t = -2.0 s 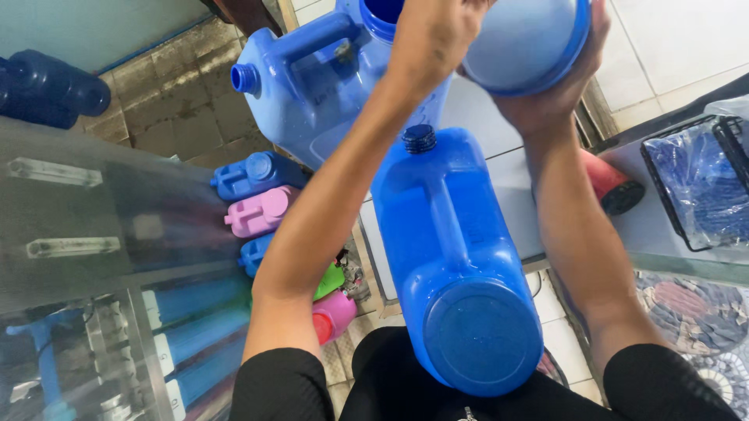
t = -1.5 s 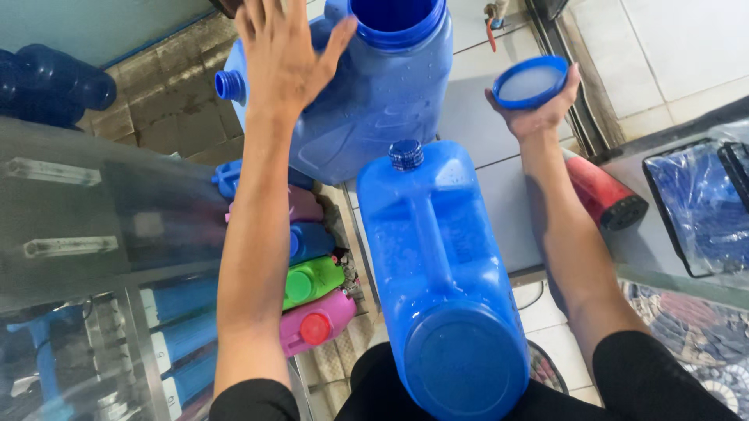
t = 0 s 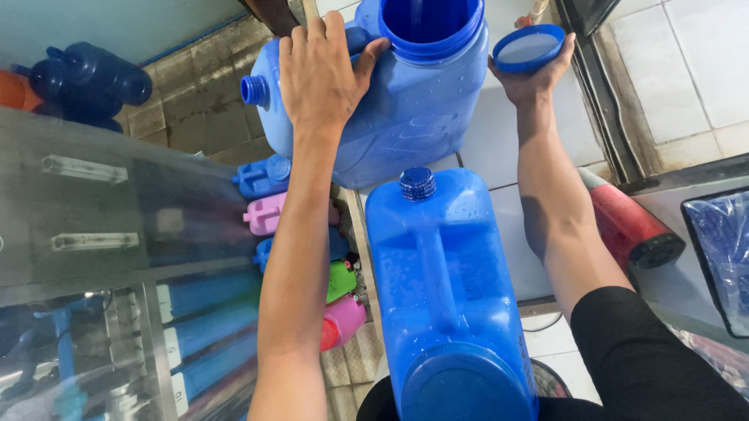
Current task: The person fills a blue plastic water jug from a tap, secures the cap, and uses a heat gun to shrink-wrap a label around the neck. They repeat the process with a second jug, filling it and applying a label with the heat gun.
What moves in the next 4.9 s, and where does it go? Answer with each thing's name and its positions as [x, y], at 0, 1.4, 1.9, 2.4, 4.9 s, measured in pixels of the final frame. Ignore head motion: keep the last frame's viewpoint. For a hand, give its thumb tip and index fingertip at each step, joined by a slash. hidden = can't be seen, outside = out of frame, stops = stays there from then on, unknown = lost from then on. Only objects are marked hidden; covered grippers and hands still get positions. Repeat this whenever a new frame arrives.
round blue screw lid: [528, 49] [516, 149] stops
large pale blue water jug: [380, 94] [360, 115] stops
bright blue capped water jug: [447, 298] [447, 298] [444, 304] [427, 296] [446, 298]
left hand: [384, 40]/[333, 35] [468, 338]/[474, 311] [430, 375]/[450, 311] [391, 355]/[402, 289] outside

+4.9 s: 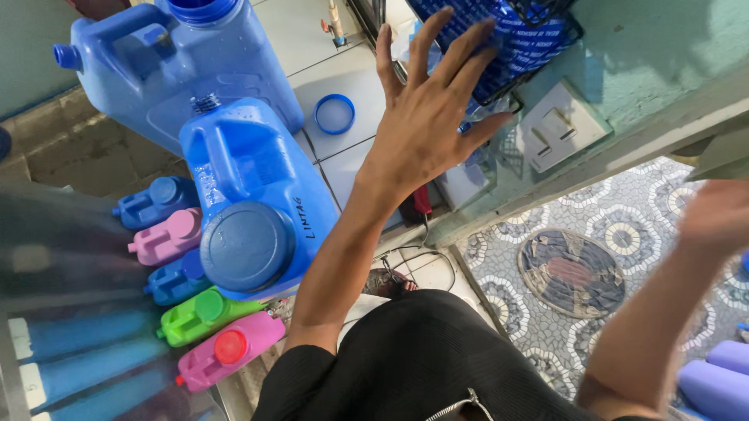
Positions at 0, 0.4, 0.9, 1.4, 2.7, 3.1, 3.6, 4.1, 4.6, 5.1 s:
large blue printed shrink seal: hidden [492, 63] [450, 159] [330, 286] [253, 249] [232, 252] [242, 270] stops
small blue shrink seal: hidden hidden hidden hidden hidden hidden hidden hidden [496, 155] [402, 264]
left hand: [511, 115]/[492, 46] [476, 108]/[490, 64] [443, 159]/[450, 149] [319, 311]/[304, 290] [226, 232]/[223, 222] [253, 298]/[198, 221] [268, 307]/[224, 216] [227, 314]/[188, 216] [307, 280]/[309, 215] [344, 321]/[322, 244]

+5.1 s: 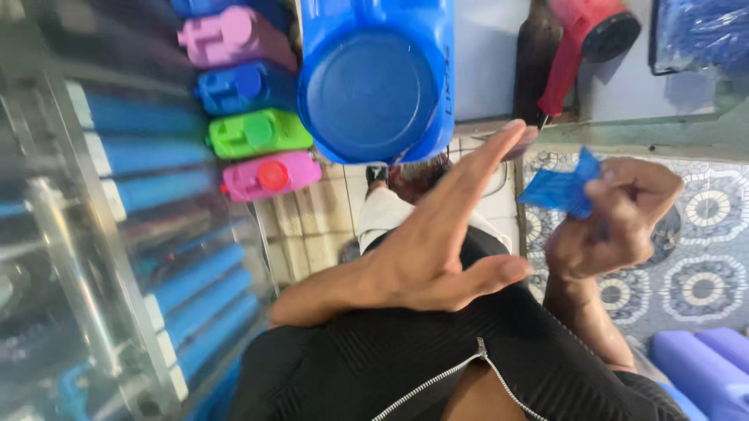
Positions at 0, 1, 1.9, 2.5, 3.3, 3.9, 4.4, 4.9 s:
small blue shrink seal: [562, 187] [425, 173] [420, 170] [426, 170] hidden hidden hidden hidden
red heat gun: [585, 29] [585, 29] [585, 29] [585, 29] [585, 29] [591, 70] [596, 101] [515, 179]
left hand: [512, 258]/[505, 135] [404, 168]/[415, 163] [413, 151]/[417, 143] [411, 144]/[424, 141] [410, 145]/[422, 147] [404, 144]/[414, 139] [407, 145]/[404, 139] [406, 143]/[404, 140]
right hand: [583, 187]/[589, 176] [437, 160]/[426, 160] [421, 135]/[418, 139] [418, 139]/[423, 133] [430, 131]/[425, 136] unknown

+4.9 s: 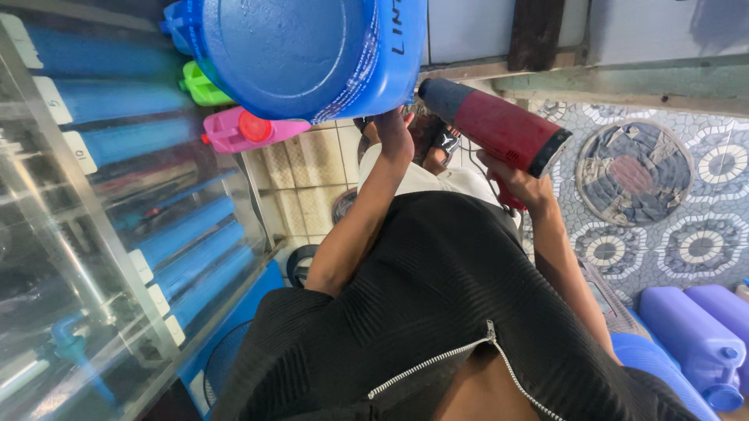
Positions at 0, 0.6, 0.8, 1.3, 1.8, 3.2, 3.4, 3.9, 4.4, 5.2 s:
bright blue capped water jug: [310, 53] [310, 53] [310, 53] [310, 53] [310, 53] outside outside outside outside outside
red heat gun: [501, 129] [501, 135] [501, 131] [503, 133] [490, 175] [571, 183] [630, 81] [418, 1] [442, 228] [580, 64]
left hand: [389, 86]/[389, 81] [391, 85]/[394, 80] [385, 85]/[395, 78] [387, 81]/[396, 72] [323, 75]/[322, 67] [325, 105]/outside [327, 96]/outside [313, 72]/outside [237, 45]/outside outside
right hand: [485, 157]/[490, 154] [489, 161]/[494, 162] [488, 157]/[492, 159] [490, 154]/[494, 156] [485, 186]/[491, 183] [648, 185]/[658, 138] [695, 37]/[687, 30] [604, 21]/[609, 5] [584, 162]/[592, 132] [552, 80]/[557, 90]

